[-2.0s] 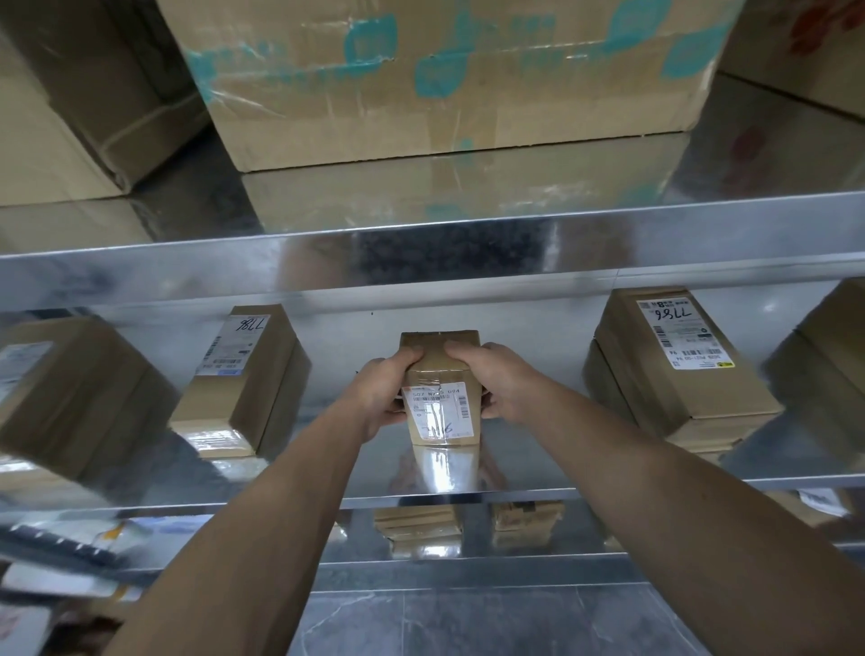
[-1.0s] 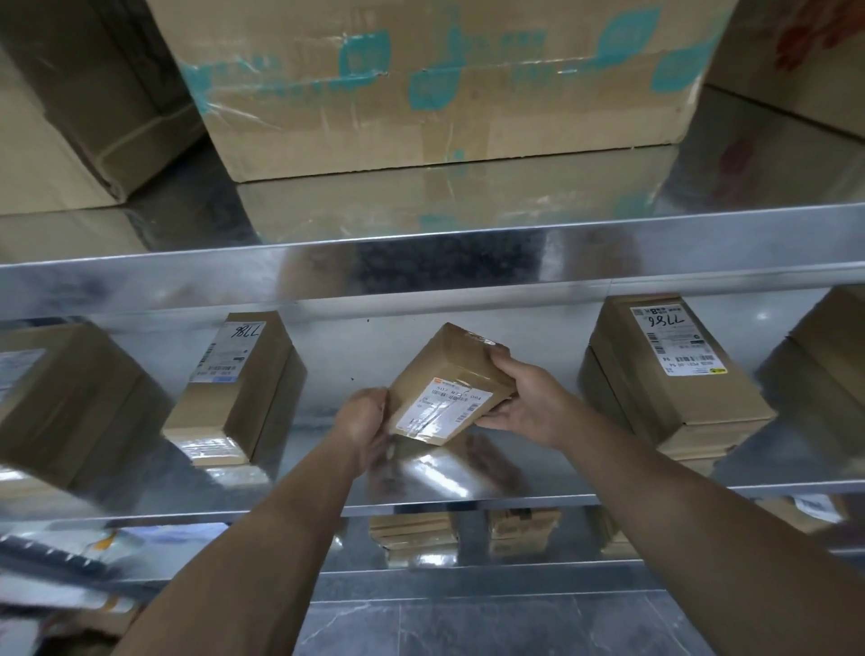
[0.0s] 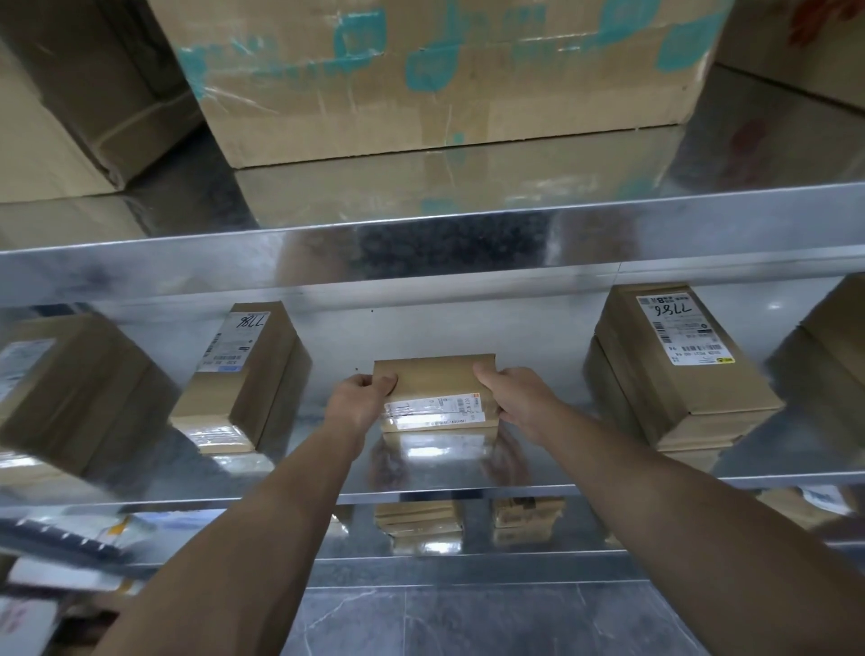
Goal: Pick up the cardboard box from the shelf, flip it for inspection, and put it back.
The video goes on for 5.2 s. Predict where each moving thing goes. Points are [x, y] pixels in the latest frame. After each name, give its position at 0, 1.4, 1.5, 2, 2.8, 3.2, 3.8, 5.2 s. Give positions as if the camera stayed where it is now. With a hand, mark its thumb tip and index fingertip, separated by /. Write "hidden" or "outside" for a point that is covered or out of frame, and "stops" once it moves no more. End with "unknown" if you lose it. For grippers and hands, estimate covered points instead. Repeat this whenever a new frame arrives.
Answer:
small cardboard box with white label: [437, 394] [440, 394] [441, 395] [444, 408] [445, 412] [442, 395] [441, 400] [416, 381]
left hand: [394, 371]/[387, 386] [382, 365]/[376, 375] [386, 364]/[377, 376] [404, 399]/[398, 402] [404, 395]/[394, 403] [398, 389]/[390, 388] [396, 371]/[387, 380] [376, 352]/[379, 340]
right hand: [471, 360]/[474, 391] [490, 346]/[488, 368] [487, 355]/[487, 376] [465, 400]/[481, 394] [475, 396]/[503, 387] [476, 366]/[487, 372] [468, 372]/[491, 377] [447, 350]/[445, 373]

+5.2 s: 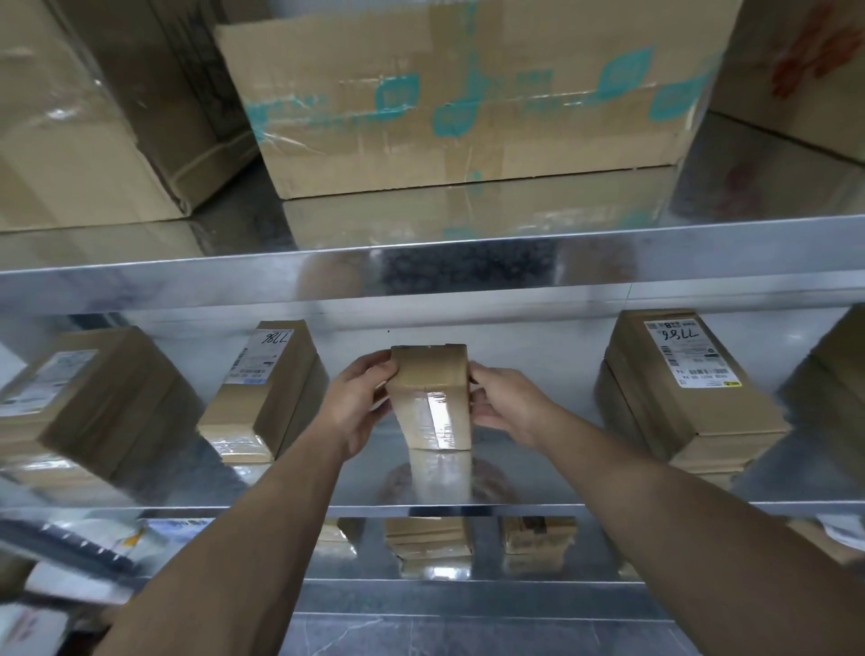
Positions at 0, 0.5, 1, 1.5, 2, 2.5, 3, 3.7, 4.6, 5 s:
left hand: [394, 368]/[397, 356] [401, 366]/[407, 369] [404, 364]/[406, 366] [408, 379]/[414, 382] [418, 423]/[429, 405] [418, 399]/[441, 407] [416, 395]/[438, 399] [427, 366]/[440, 376] [617, 360]/[599, 365] [648, 367]/[623, 377]
right hand: [461, 368]/[459, 390] [441, 359]/[457, 368] [446, 360]/[456, 372] [460, 377]/[472, 392] [461, 420]/[459, 392] [465, 399]/[448, 397] [465, 407]/[449, 396] [486, 386]/[492, 382] [712, 337]/[686, 343] [770, 348]/[743, 364]

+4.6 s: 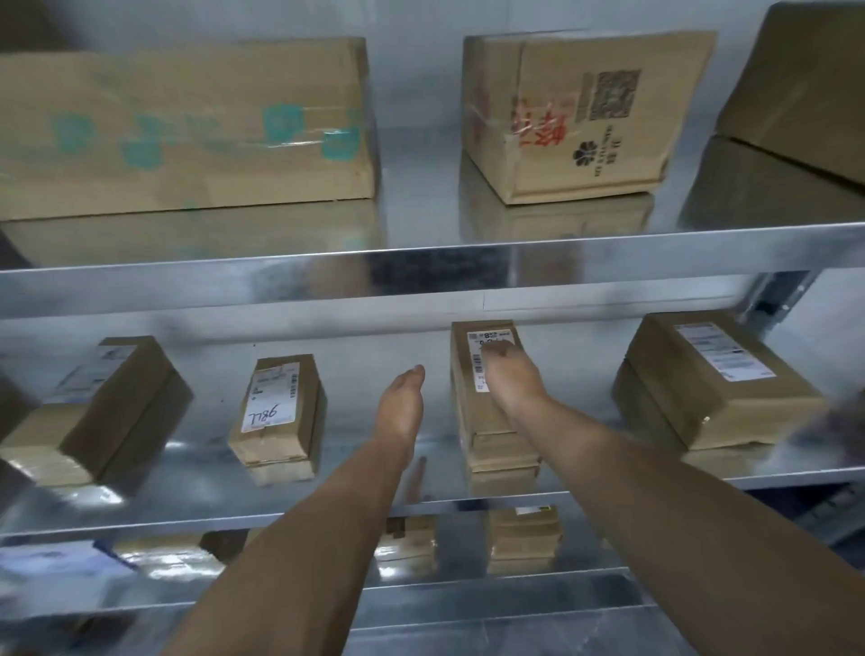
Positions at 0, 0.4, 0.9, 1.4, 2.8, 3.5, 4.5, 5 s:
long cardboard box with yellow-marked label: [492, 392] [492, 392] [503, 391] [502, 387] [515, 378] [517, 380] [528, 366] [527, 397]
left hand: [419, 368]/[417, 373] [450, 374]/[442, 383] [466, 369]/[485, 387] [473, 357]/[495, 383] [463, 346]/[489, 356] [478, 360]/[491, 364] [479, 352]/[479, 372] [470, 355]/[480, 362]
right hand: [492, 345]/[482, 351] [550, 354]/[538, 369] [530, 356]/[516, 387] [518, 343]/[502, 388] [563, 339]/[536, 360] [543, 347]/[533, 362] [551, 352]/[539, 364] [549, 337]/[531, 364]

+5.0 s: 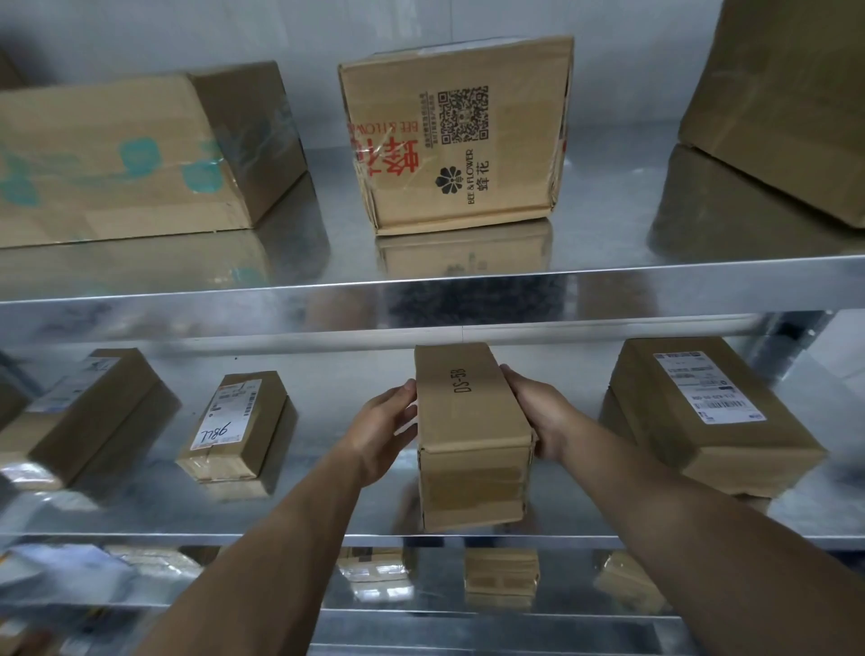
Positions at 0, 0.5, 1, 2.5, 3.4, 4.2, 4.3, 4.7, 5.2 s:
left hand: [410, 382]/[428, 389] [419, 398]/[425, 382] [413, 404]/[434, 413] [426, 389]/[431, 397] [419, 392]/[439, 408] [418, 387]/[439, 407] [420, 385]/[442, 411] [425, 387]/[445, 412] [424, 395]/[435, 408]
right hand: [497, 366]/[479, 394] [488, 370]/[474, 389] [493, 372]/[477, 389] [495, 381]/[476, 393] [501, 402]/[481, 411] [507, 399]/[490, 400] [505, 395]/[495, 392] [514, 363]/[481, 392] [503, 373]/[476, 394]

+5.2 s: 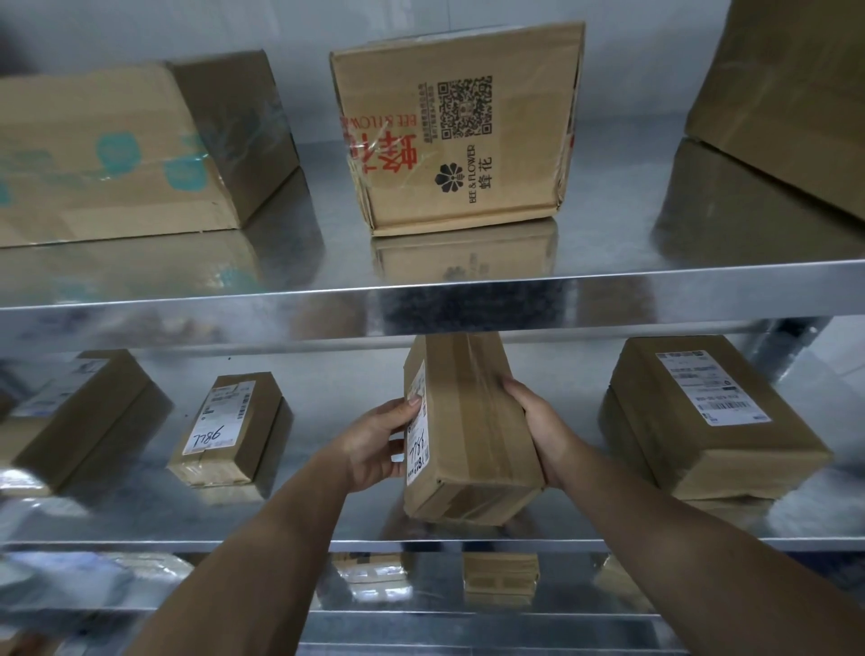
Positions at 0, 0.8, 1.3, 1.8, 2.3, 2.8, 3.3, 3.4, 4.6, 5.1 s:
long cardboard box with yellow-marked label: [469, 429] [466, 436] [452, 413] [452, 408] [462, 432] [462, 429] [455, 422] [453, 421] [451, 431] [448, 417]
left hand: [422, 398]/[433, 411] [414, 420]/[423, 387] [407, 424]/[425, 430] [407, 415]/[426, 422] [414, 412]/[420, 392] [410, 412]/[414, 381] [416, 411]/[426, 411] [413, 409]/[422, 402] [430, 423]/[425, 406] [423, 420]/[419, 391]
right hand: [503, 375]/[476, 397] [526, 365]/[497, 380] [500, 372]/[492, 386] [506, 366]/[498, 379] [491, 386]/[492, 384] [492, 400]/[489, 374] [499, 411]/[489, 400] [494, 410]/[481, 410] [461, 418]/[463, 416] [467, 386]/[464, 399]

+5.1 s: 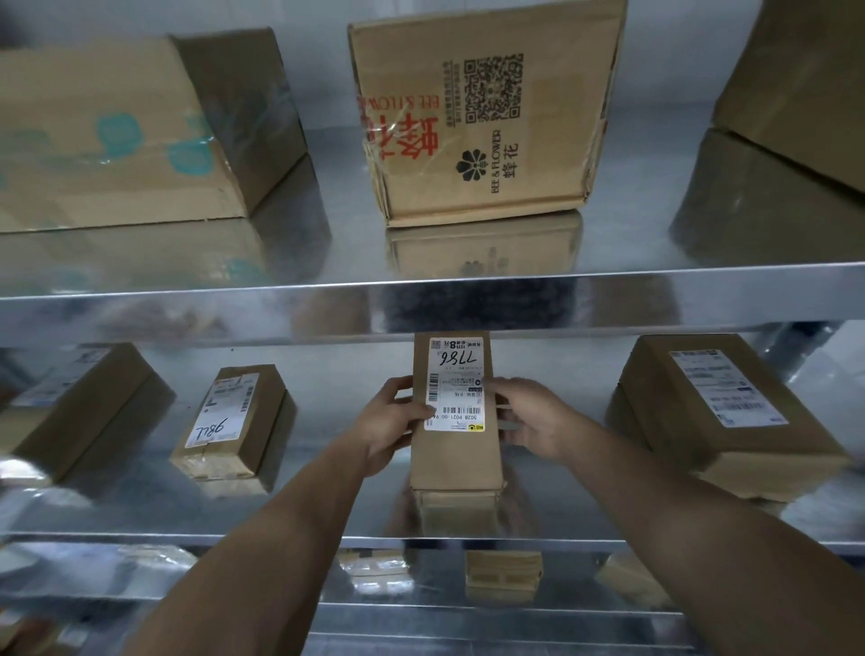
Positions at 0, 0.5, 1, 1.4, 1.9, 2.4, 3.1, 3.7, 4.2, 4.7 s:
long cardboard box with yellow-marked label: [456, 414] [454, 422] [458, 418] [461, 420] [462, 418] [470, 412] [455, 399] [463, 426] [464, 433] [461, 416]
left hand: [430, 416]/[425, 387] [390, 332]/[425, 375] [427, 358]/[434, 368] [431, 363]/[438, 366] [434, 364]/[439, 360] [406, 353]/[414, 380] [381, 396]/[383, 403] [401, 400]/[389, 406] [407, 411]/[393, 420] [399, 397]/[387, 401]
right hand: [475, 383]/[472, 396] [494, 322]/[487, 361] [464, 355]/[473, 349] [463, 361]/[473, 356] [466, 362]/[475, 357] [486, 350]/[487, 356] [536, 371]/[528, 362] [499, 393]/[513, 413] [502, 404]/[520, 416] [513, 376]/[518, 399]

